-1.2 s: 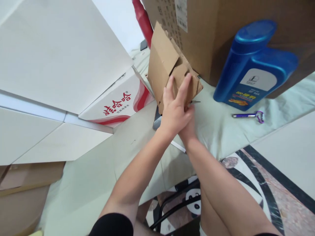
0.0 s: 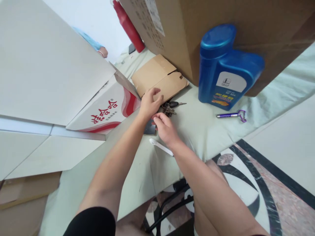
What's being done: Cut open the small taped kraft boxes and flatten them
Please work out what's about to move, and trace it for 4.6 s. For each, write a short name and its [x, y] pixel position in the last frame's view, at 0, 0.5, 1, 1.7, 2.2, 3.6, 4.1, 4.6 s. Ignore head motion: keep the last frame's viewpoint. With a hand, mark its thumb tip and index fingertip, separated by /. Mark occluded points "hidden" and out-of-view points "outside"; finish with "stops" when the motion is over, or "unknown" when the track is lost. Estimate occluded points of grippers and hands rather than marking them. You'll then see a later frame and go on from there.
small taped kraft box: [30, 188] [30, 188] [30, 188] [30, 188] [35, 192] [82, 199] stops
left hand: [160, 96]/[160, 92] [112, 165]/[106, 177] [93, 184]/[92, 195] [52, 226]/outside outside outside [32, 233]/outside [37, 228]/[38, 235]
right hand: [153, 118]/[151, 121] [146, 137]/[148, 139] [138, 162]/[142, 160] [44, 210]/[37, 213] [22, 213]/[25, 210] [76, 205]/[82, 209] [68, 225]/[69, 214] [56, 234]/[63, 215]

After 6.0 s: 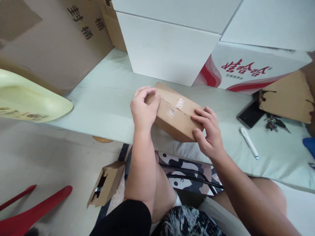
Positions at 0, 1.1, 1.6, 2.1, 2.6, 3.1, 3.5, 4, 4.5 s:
small taped kraft box: [177, 113] [218, 149] [221, 139] [213, 130] [215, 134] [220, 134] [221, 134] [217, 133] [215, 134]
white utility knife: [249, 143] hidden hidden hidden hidden [247, 137] [253, 136] [269, 132] [263, 136]
left hand: [156, 95]/[157, 93] [196, 128]/[200, 110] [196, 108]/[195, 112] [186, 108]/[186, 118] [208, 122]/[211, 121] [207, 134]/[209, 127] [207, 134]/[210, 126] stops

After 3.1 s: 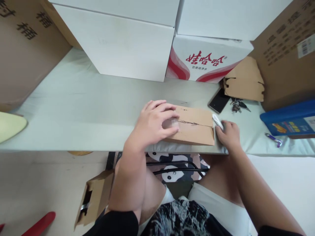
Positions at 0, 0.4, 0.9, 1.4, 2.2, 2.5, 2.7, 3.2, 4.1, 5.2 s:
white utility knife: [219, 123] [218, 121] [218, 117] [215, 121] [205, 121] [206, 121] [206, 121] [206, 121] stops

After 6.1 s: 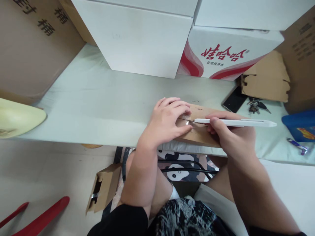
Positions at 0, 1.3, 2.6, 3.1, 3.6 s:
small taped kraft box: [198, 126] [203, 121] [223, 118] [222, 116] [225, 115]
white utility knife: [234, 123] hidden [289, 121] stops
left hand: [189, 126]/[189, 118] [195, 121]/[190, 113] [190, 93]/[183, 107] [186, 100]/[189, 110] [189, 105]/[190, 119]

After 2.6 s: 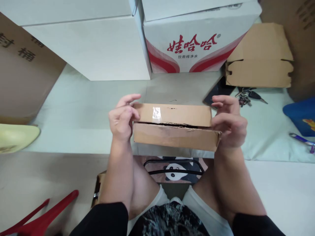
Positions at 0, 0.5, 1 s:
left hand: [130, 105]/[136, 117] [123, 113]/[145, 119] [126, 119]/[147, 128]
right hand: [239, 117]/[206, 126] [212, 136]/[189, 130] [234, 137]/[202, 133]

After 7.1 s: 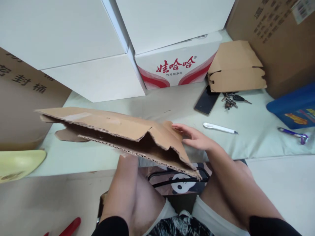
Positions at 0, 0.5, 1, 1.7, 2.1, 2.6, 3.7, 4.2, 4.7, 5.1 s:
small taped kraft box: [125, 134] [126, 132] [139, 119] [174, 94] [191, 84] outside [265, 49] [263, 52] [262, 58] [251, 63]
right hand: [181, 142]/[170, 128] [173, 148]/[166, 130] [176, 138]/[171, 129] [187, 123]/[182, 123] [196, 117]/[193, 117] [270, 110]/[267, 97] unknown

